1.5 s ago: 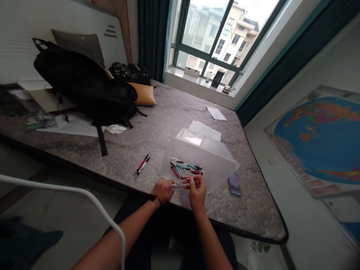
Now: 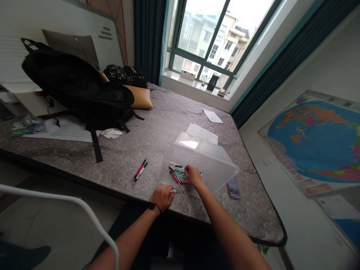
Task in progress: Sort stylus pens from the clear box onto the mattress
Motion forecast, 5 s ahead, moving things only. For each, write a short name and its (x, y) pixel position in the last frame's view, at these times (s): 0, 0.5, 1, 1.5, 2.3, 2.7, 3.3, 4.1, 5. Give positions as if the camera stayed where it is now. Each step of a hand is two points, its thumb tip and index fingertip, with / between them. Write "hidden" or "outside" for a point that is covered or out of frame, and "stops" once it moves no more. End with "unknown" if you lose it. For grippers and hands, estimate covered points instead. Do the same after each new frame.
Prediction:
right hand: (187, 171)/(185, 170) (175, 164)/(175, 163) (175, 166)/(175, 165) (183, 185)/(184, 186) (181, 187)/(179, 185) (179, 187)/(177, 185) (181, 185)/(182, 178) (177, 166)/(175, 165) (173, 170)/(172, 169)

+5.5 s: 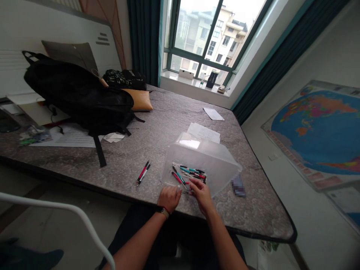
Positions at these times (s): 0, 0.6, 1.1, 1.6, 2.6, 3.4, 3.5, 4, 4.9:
white stylus pen with black end: (180, 191) (178, 190) (181, 192) (181, 192) (182, 193) (181, 172) (179, 171) (174, 173) (178, 178)
left hand: (180, 191)/(177, 193) (179, 191)/(177, 193) (180, 191)/(176, 193) (180, 190)/(176, 194) (180, 190)/(177, 193) (183, 170)/(185, 172) (181, 169)/(184, 170) (178, 172)/(179, 174) (184, 175)/(188, 172)
right hand: (189, 182)/(188, 178) (182, 185)/(177, 183) (187, 193)/(185, 197) (184, 195)/(183, 198) (184, 196)/(183, 199) (187, 187)/(185, 185) (186, 186)/(184, 185) (189, 187)/(187, 182) (202, 177)/(200, 174)

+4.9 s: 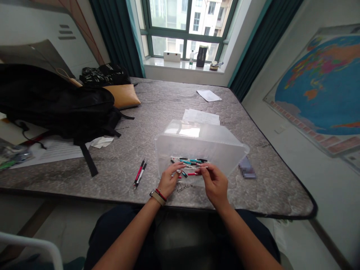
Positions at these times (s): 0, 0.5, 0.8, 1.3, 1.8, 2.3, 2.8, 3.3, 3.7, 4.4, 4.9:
white stylus pen with black end: (176, 174) (184, 175) (182, 178) (182, 173) (170, 176) (165, 181) (170, 186) (172, 184) (173, 186) (172, 183) (172, 181)
left hand: (182, 170)/(187, 165) (187, 174)/(193, 170) (186, 175)/(193, 169) (186, 174)/(190, 169) (175, 174)/(178, 174) (170, 181)/(173, 183) (166, 177)/(179, 188) (169, 177)/(180, 187) (170, 177)/(181, 188) (169, 176)/(181, 186) (167, 174)/(180, 184)
right hand: (201, 170)/(199, 166) (193, 180)/(189, 176) (187, 180)/(180, 176) (187, 176)/(183, 168) (200, 168)/(197, 165) (180, 169)/(178, 168) (174, 168)/(172, 166) (171, 163)/(170, 164) (175, 165)/(174, 164) (176, 159)/(178, 159) (179, 164)/(177, 165)

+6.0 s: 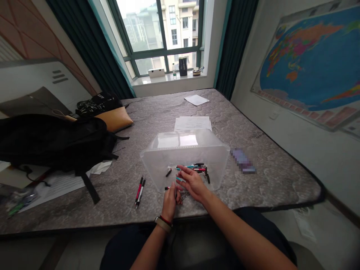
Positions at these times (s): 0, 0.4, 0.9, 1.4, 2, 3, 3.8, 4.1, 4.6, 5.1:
white stylus pen with black end: (176, 193) (175, 190) (178, 189) (177, 186) (177, 185) (183, 195) (175, 190) (171, 189) (168, 188) (167, 189)
left hand: (174, 183)/(182, 191) (174, 180)/(180, 188) (180, 183)/(184, 187) (178, 183)/(182, 187) (177, 183)/(181, 187) (183, 185)/(186, 185) (174, 182)/(175, 179) (172, 183)/(173, 183) (169, 182)/(170, 184) (168, 182)/(169, 185)
right hand: (181, 173)/(180, 168) (182, 171)/(180, 166) (185, 168)/(183, 170) (183, 169)/(182, 171) (181, 173)/(180, 174) (178, 177)/(180, 180) (175, 182)/(174, 187) (172, 187)/(171, 191) (188, 168)/(187, 168) (186, 164)/(184, 163)

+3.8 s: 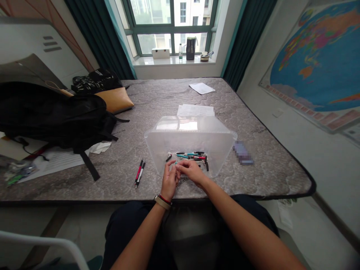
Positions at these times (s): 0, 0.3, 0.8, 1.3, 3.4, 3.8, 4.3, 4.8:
white stylus pen with black end: (176, 173) (172, 172) (169, 171) (168, 172) (167, 167) (167, 167) (177, 168) (177, 172)
left hand: (176, 166)/(177, 163) (174, 166)/(174, 167) (170, 165)/(171, 167) (169, 165)/(170, 168) (169, 161)/(172, 164) (171, 162)/(173, 165) (181, 167)/(181, 170) (180, 169)/(180, 172)
right hand: (177, 165)/(176, 170) (173, 170)/(172, 173) (189, 154)/(188, 154) (188, 151)/(186, 150) (180, 156)/(182, 154) (182, 155)/(183, 156) (184, 160)/(182, 157) (184, 161)/(182, 158)

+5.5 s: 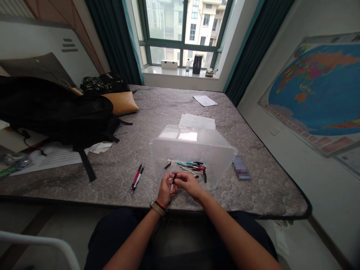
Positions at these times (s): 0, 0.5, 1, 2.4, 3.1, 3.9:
white stylus pen with black end: (172, 185) (172, 184) (173, 183) (190, 181) (187, 180) (191, 184)
black pen grip piece: (174, 178) (174, 178) (176, 180) (197, 175) (194, 173) (197, 177)
left hand: (168, 172)/(176, 176) (168, 174)/(175, 169) (167, 175)/(173, 169) (189, 183)/(193, 179) (189, 183)/(190, 181) (192, 187)/(191, 187)
right hand: (174, 181)/(173, 181) (171, 183)/(175, 184) (171, 183)/(172, 180) (200, 171)/(198, 167) (197, 173)/(195, 171) (199, 172)/(198, 169)

